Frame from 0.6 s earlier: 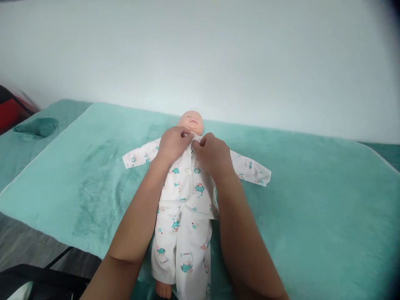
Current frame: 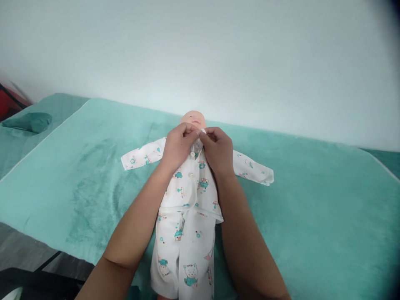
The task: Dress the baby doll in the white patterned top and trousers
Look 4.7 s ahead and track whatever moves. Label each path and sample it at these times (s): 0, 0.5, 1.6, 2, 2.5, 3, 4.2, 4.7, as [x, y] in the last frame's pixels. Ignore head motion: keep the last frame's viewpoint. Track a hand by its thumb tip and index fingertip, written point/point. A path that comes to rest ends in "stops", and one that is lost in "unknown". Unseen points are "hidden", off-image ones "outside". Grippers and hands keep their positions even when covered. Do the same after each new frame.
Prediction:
left hand: [196, 131]/[197, 134] [193, 135]/[194, 139] [191, 140]/[192, 129] [191, 141]/[192, 129] [192, 141]/[193, 129] [184, 139]/[197, 134] [192, 156]/[192, 157] [192, 155]/[192, 157]
right hand: [200, 133]/[201, 136] [201, 140]/[197, 135] [191, 146]/[195, 136] [198, 138]/[198, 134] [196, 143]/[198, 135] [205, 139]/[202, 134] [200, 159]/[197, 157] [196, 163]/[194, 160]

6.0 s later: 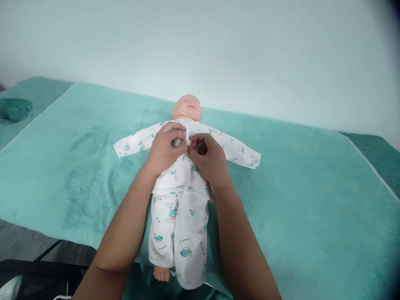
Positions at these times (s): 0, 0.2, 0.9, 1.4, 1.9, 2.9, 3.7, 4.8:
white patterned baby top: [184, 161] [184, 161] [185, 161] [184, 160] [184, 159] [187, 149] stops
left hand: [182, 142]/[186, 145] [181, 140]/[186, 144] [181, 138]/[184, 133] [179, 137]/[189, 138] [171, 141]/[182, 140] [185, 157]/[183, 160] [185, 161]/[181, 165] [186, 161]/[179, 167]
right hand: [188, 149]/[190, 142] [188, 149]/[191, 142] [189, 148]/[190, 142] [195, 144]/[192, 145] [195, 167]/[193, 165] [188, 162]/[192, 167] [199, 163]/[199, 163] [187, 163]/[190, 166]

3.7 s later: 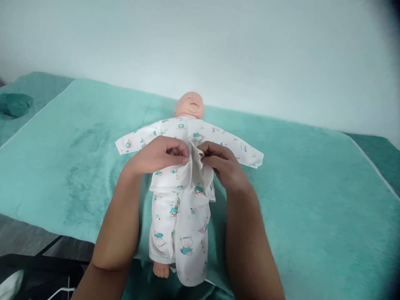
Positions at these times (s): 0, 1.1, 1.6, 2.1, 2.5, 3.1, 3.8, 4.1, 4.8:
left hand: [188, 159]/[184, 163] [189, 159]/[181, 165] [184, 161]/[179, 165] [186, 160]/[180, 165] [186, 145]/[185, 153] [189, 147]/[184, 158] [189, 145]/[183, 157] [184, 134]/[180, 147] [165, 132]/[169, 124]
right hand: [202, 162]/[202, 161] [190, 161]/[193, 164] [185, 167]/[192, 162] [185, 169]/[194, 163] [196, 149]/[201, 157] [199, 145]/[201, 152] [193, 147]/[195, 154] [203, 142]/[205, 147] [201, 136]/[200, 125]

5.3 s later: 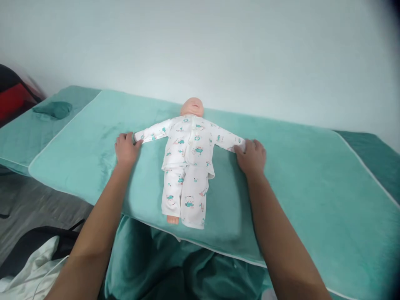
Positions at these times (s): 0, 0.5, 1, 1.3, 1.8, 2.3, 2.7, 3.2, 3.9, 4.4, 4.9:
left hand: [140, 141]/[134, 134] [136, 140]/[141, 134] [133, 136]/[137, 131] [141, 134]/[141, 126] [146, 135]/[142, 126] [142, 138]/[133, 129] [139, 143]/[131, 134] [139, 143]/[132, 135] stops
right hand: [236, 146]/[244, 140] [242, 148]/[246, 141] [251, 147]/[252, 141] [248, 145]/[244, 137] [239, 142]/[237, 137] [227, 165]/[233, 155] [206, 180]/[210, 175] [220, 175]/[218, 179] [186, 166]/[180, 160] [182, 167]/[179, 168] [167, 165]/[164, 167]

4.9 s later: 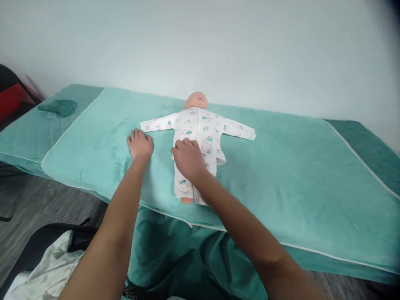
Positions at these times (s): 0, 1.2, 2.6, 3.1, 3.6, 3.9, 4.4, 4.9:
white patterned baby trousers: [192, 182] [192, 182] [195, 176] [196, 175] [195, 177] [196, 178] [197, 179] [192, 174]
right hand: [179, 153]/[175, 156] [198, 156]/[192, 157] [187, 203]/[186, 203] [186, 198]/[183, 201] [207, 205]/[208, 200] [213, 211]/[213, 212] [224, 198]/[222, 195] [186, 181]/[192, 187]

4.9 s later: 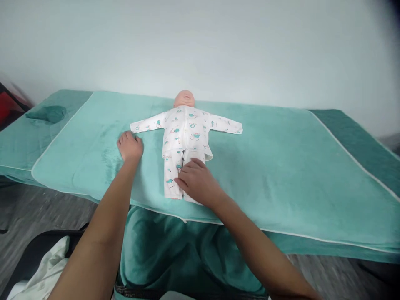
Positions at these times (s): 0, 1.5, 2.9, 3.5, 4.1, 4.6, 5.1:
white patterned baby top: [186, 130] [186, 130] [188, 127] [186, 131] [187, 122] [186, 122] [186, 127]
white patterned baby trousers: [181, 171] [184, 172] [185, 178] [185, 178] [184, 168] stops
left hand: [136, 138]/[132, 133] [136, 138]/[134, 134] [135, 140]/[133, 133] [145, 137]/[148, 136] [174, 127]/[173, 119] [165, 132]/[167, 127] [157, 255]/[166, 244]
right hand: [176, 178]/[182, 183] [177, 197]/[172, 201] [186, 151]/[182, 155] [206, 134]/[205, 138] [204, 134]/[202, 129] [199, 143]/[198, 136] [197, 224]/[194, 205]

